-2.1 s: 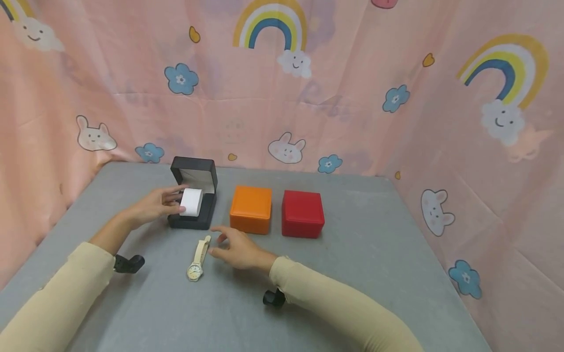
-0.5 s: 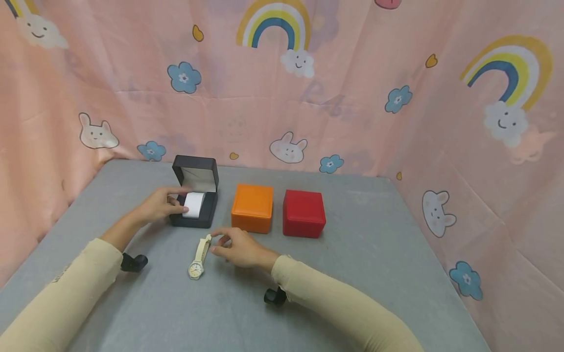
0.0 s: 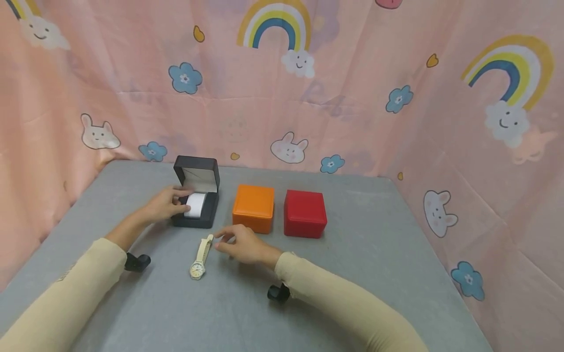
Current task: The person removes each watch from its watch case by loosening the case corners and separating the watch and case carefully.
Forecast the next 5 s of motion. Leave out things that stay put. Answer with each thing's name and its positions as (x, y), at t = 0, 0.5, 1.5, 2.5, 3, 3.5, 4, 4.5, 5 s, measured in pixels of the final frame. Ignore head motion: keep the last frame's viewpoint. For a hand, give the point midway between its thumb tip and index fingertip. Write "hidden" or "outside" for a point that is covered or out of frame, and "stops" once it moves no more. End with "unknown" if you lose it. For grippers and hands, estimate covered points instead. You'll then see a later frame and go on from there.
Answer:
left hand: (202, 199) (202, 199) (205, 190) (239, 194) (253, 192) (257, 200) stops
right hand: (223, 242) (226, 239) (253, 219) (276, 213) (271, 214) stops

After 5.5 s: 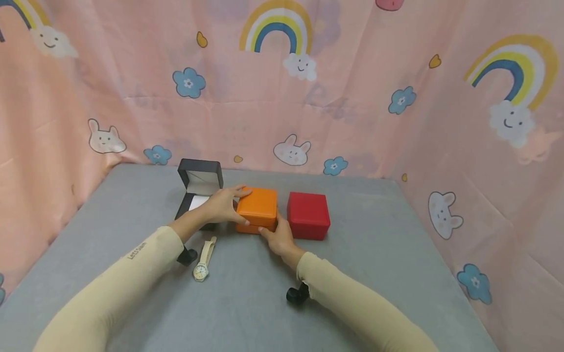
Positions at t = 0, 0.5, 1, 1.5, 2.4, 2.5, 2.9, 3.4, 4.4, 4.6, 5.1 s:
left hand: (260, 205) (260, 205) (261, 203) (260, 197) (262, 184) (262, 184) (260, 179) (257, 174) (252, 176) (252, 178) (248, 185)

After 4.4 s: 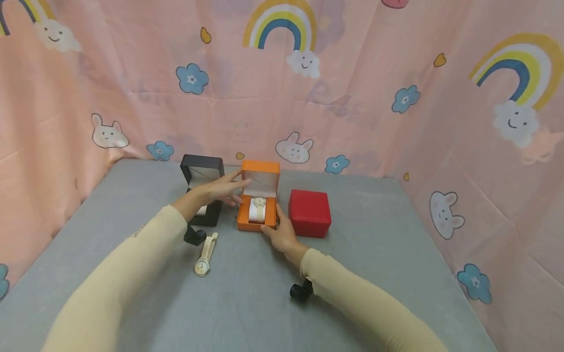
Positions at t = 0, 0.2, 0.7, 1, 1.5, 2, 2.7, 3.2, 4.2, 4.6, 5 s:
left hand: (254, 173) (254, 175) (250, 182) (249, 185) (255, 194) (263, 198) (266, 202) (264, 204) (263, 206) (264, 206) (264, 202)

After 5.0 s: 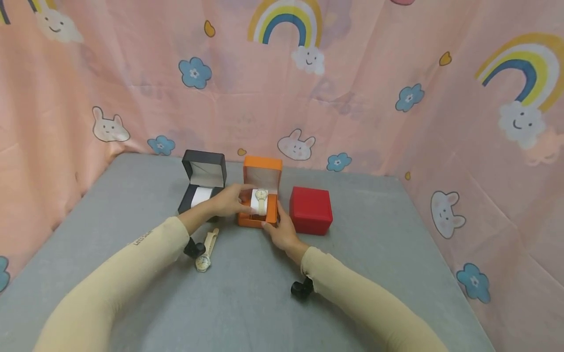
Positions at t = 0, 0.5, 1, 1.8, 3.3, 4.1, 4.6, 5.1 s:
white watch cushion: (259, 201) (257, 200) (254, 197) (248, 198) (244, 206) (245, 214) (247, 219) (248, 226)
cream wristwatch: (262, 198) (259, 197) (256, 193) (250, 195) (245, 204) (246, 211) (248, 216) (249, 224)
left hand: (266, 199) (262, 198) (259, 194) (254, 195) (250, 204) (249, 212) (251, 218) (252, 225)

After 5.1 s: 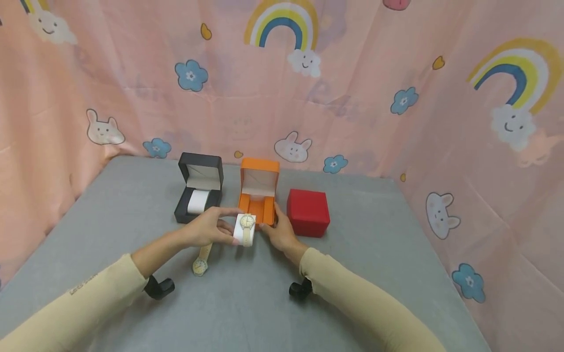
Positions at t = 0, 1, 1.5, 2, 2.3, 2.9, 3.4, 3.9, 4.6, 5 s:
white watch cushion: (245, 229) (248, 232) (250, 235) (253, 239) (255, 243) (257, 242) (255, 241) (252, 240) (251, 240) (252, 234)
cream wristwatch: (247, 227) (250, 229) (252, 232) (257, 237) (258, 240) (261, 240) (260, 239) (259, 238) (261, 239) (262, 232)
left hand: (249, 227) (251, 229) (254, 231) (257, 236) (260, 239) (264, 239) (262, 237) (259, 236) (258, 237) (258, 229)
right hand: (277, 211) (270, 215) (266, 228) (266, 237) (263, 238) (261, 241) (260, 239) (260, 239) (262, 241) (262, 232)

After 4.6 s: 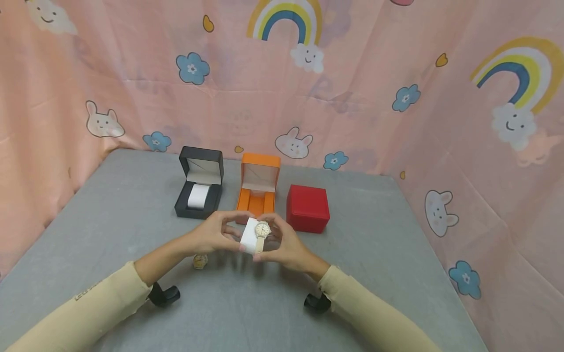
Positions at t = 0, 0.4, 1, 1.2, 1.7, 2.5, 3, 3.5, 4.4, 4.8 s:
white watch cushion: (252, 236) (253, 229) (250, 230) (250, 230) (251, 228) (250, 224) (246, 221) (246, 219) stops
cream wristwatch: (262, 235) (263, 227) (263, 227) (264, 226) (267, 226) (269, 224) (269, 222) (269, 221) (273, 230) (270, 229)
left hand: (259, 232) (258, 225) (256, 225) (257, 225) (257, 223) (254, 220) (250, 216) stops
right hand: (262, 236) (263, 227) (263, 227) (266, 223) (272, 213) (274, 216) (278, 212) (279, 209) (279, 217) (279, 216)

